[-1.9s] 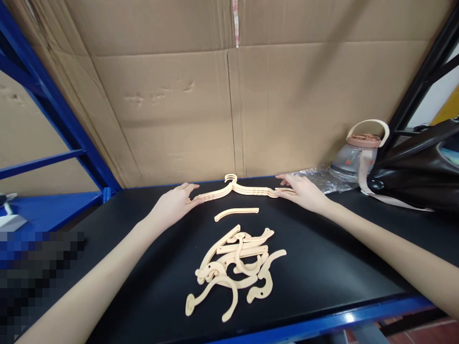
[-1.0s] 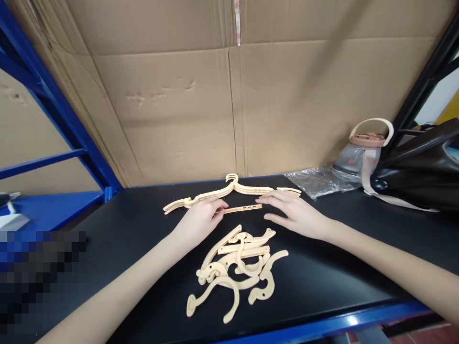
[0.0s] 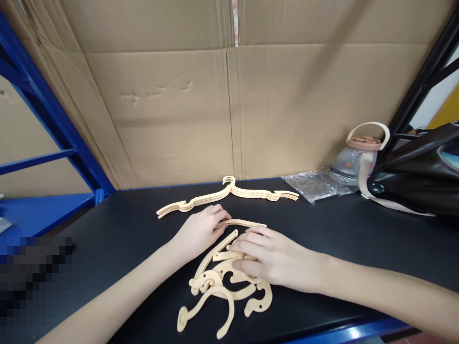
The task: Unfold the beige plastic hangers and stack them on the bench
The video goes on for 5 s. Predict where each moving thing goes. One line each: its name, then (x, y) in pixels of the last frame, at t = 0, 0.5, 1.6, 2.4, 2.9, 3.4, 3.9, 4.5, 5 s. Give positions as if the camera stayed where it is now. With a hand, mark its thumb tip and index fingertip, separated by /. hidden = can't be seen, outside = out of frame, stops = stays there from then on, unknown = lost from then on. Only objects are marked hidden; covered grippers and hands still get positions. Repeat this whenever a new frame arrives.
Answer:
beige hanger arm: (244, 223) (242, 222) (243, 223) (241, 222) (240, 220) (229, 212) (230, 204) (227, 208) (236, 223)
beige hanger hook: (237, 269) (260, 203) (280, 192) (285, 195) (284, 204) (284, 204) (278, 204) (270, 202) (267, 220)
left hand: (226, 222)/(231, 222) (233, 218)/(237, 215) (232, 219)/(237, 215) (222, 220)/(228, 220) (223, 222)/(228, 218) (226, 209)/(229, 214) (229, 206)/(231, 203) (228, 208)/(236, 218) (233, 229)/(229, 238)
right hand: (244, 265)/(236, 265) (264, 214)/(270, 218) (270, 194)/(259, 201) (264, 206)/(270, 208) (263, 212)/(267, 210) (262, 211)/(266, 211) (260, 216)/(262, 214) (256, 211)/(253, 211) (257, 222)/(252, 223)

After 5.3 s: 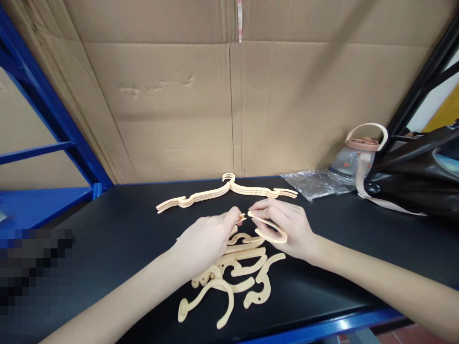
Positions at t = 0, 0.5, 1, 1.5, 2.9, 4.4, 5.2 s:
beige hanger arm: (235, 222) (214, 232) (212, 231) (213, 233) (208, 206) (217, 209) (220, 218)
beige hanger hook: (273, 227) (267, 243) (266, 236) (266, 220) (219, 174) (226, 167) (215, 178)
beige hanger arm: hidden hidden hidden hidden (212, 226) (254, 205) (257, 212)
left hand: (233, 226)/(230, 233) (231, 229)/(233, 235) (226, 228)/(231, 237) (243, 232)/(237, 239) (220, 195)/(223, 200) (226, 195)/(239, 197) (233, 199)/(242, 221)
right hand: (258, 220)/(254, 222) (255, 223)/(252, 226) (255, 229)/(249, 231) (249, 230)/(252, 229) (234, 215)/(234, 217) (254, 212)/(245, 202) (253, 214)/(253, 214)

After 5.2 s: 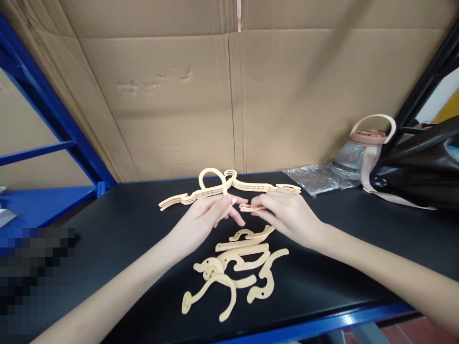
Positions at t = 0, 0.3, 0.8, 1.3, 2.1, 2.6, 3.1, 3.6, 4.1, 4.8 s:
beige hanger arm: (222, 214) (214, 217) (211, 219) (210, 218) (214, 223) (208, 225) (231, 214) (231, 202) (238, 196) (264, 211)
beige hanger hook: (216, 174) (231, 177) (241, 187) (247, 186) (256, 197) (254, 196) (246, 169) (259, 160) (276, 150) (288, 152)
beige hanger arm: (260, 207) (261, 208) (267, 207) (271, 203) (266, 215) (265, 216) (261, 209) (268, 196) (285, 192) (329, 201)
left hand: (234, 195)/(244, 217) (240, 205)/(244, 222) (241, 216)/(249, 227) (240, 213)/(248, 226) (245, 221)/(251, 229) (246, 214)/(245, 230) (239, 203)/(248, 201) (231, 203)/(227, 213) (231, 201)/(224, 210) (247, 222)/(241, 235)
right hand: (255, 209)/(255, 210) (257, 210)/(257, 214) (255, 214)/(257, 219) (256, 213)/(258, 219) (253, 224)/(253, 228) (253, 220)/(254, 222) (251, 214)/(257, 211) (257, 196)/(260, 185) (269, 179)/(265, 186) (247, 210)/(253, 221)

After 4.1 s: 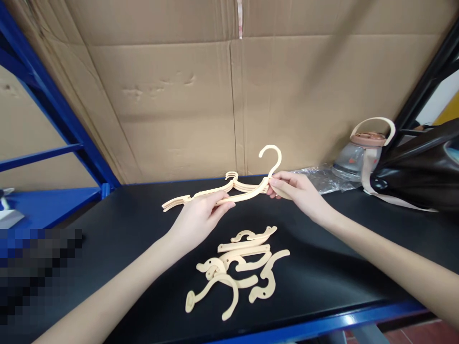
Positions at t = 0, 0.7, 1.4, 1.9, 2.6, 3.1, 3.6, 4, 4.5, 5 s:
beige hanger arm: (240, 198) (265, 212) (286, 190) (281, 193) (274, 203) (277, 205) (280, 204) (279, 208) (276, 210) (280, 206)
beige hanger hook: (276, 153) (288, 155) (319, 158) (314, 155) (303, 154) (310, 158) (339, 183) (323, 167) (305, 156) (323, 154)
beige hanger arm: (285, 194) (328, 202) (359, 203) (352, 205) (332, 202) (334, 210) (330, 200) (322, 190) (320, 187) (328, 186)
beige notched hanger end piece: (256, 237) (256, 237) (246, 227) (226, 201) (225, 188) (217, 199) (222, 201) (227, 212) stops
left hand: (233, 202)/(226, 211) (248, 223)/(243, 236) (246, 229)/(240, 231) (228, 203)/(236, 200) (227, 197)/(233, 196) (234, 203)/(237, 202) (239, 213)/(240, 214) (242, 228)/(248, 225) (242, 231)/(249, 228) (250, 229)/(252, 232)
right hand: (270, 181)/(266, 187) (249, 211)/(255, 222) (274, 182)/(264, 187) (262, 193)/(259, 193) (253, 209)/(250, 209) (254, 206)/(249, 203) (254, 211)/(249, 207) (259, 224)/(252, 219) (261, 225)/(253, 222) (260, 224)/(253, 219)

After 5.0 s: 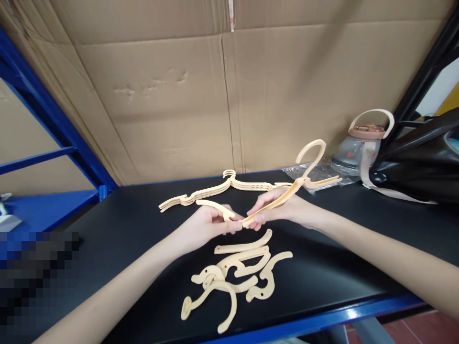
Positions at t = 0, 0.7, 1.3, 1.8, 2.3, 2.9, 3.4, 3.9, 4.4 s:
beige hanger hook: (317, 149) (327, 160) (318, 157) (310, 159) (306, 156) (327, 161) (330, 163) (343, 199) (338, 185)
beige hanger arm: (323, 183) (323, 178) (318, 175) (317, 173) (320, 174) (326, 176) (321, 184) (331, 208) (314, 209)
beige notched hanger end piece: (223, 212) (219, 209) (222, 213) (222, 214) (223, 215) (217, 216) (215, 217) (211, 201) (203, 198)
left hand: (245, 228)/(247, 230) (247, 221)/(246, 220) (243, 231)/(248, 226) (244, 232)/(250, 231) (247, 226)/(249, 228) (245, 217)/(248, 219) (240, 215)/(246, 209) (236, 203)/(237, 199) (232, 201)/(233, 199)
right hand: (255, 223)/(248, 217) (254, 211)/(253, 213) (255, 217)/(254, 224) (252, 219)/(255, 227) (250, 216)/(253, 222) (249, 210)/(252, 216) (251, 202)/(251, 211) (250, 203)/(242, 200) (251, 203)/(242, 198)

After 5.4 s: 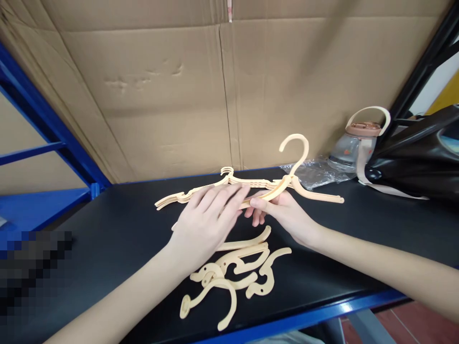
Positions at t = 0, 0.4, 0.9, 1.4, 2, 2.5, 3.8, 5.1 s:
beige hanger arm: (265, 196) (246, 189) (200, 173) (204, 181) (137, 230) (151, 218) (155, 216) (156, 216)
beige hanger hook: (301, 143) (287, 139) (222, 126) (231, 144) (199, 162) (182, 148) (171, 161) (145, 198)
beige hanger arm: (317, 196) (299, 195) (251, 160) (255, 174) (232, 206) (229, 204) (225, 204) (225, 203)
beige notched hanger end piece: (201, 212) (178, 198) (149, 200) (151, 199) (32, 270) (96, 238) (112, 231) (117, 228)
beige notched hanger end piece: (266, 268) (266, 268) (266, 268) (266, 268) (266, 268) (268, 278) (273, 193) (263, 203)
left hand: (234, 211)/(249, 194) (215, 200)/(236, 185) (182, 192)/(195, 178) (183, 196)/(201, 176) (240, 216)/(250, 203) (225, 210)/(244, 197) (227, 207)/(237, 206) (227, 204)/(232, 202)
right hand: (250, 199)/(246, 209) (251, 192)/(239, 200) (266, 174)/(267, 163) (266, 176)/(273, 176) (250, 218)/(259, 217) (254, 297)/(272, 273) (265, 194)/(265, 194) (264, 206)/(265, 210)

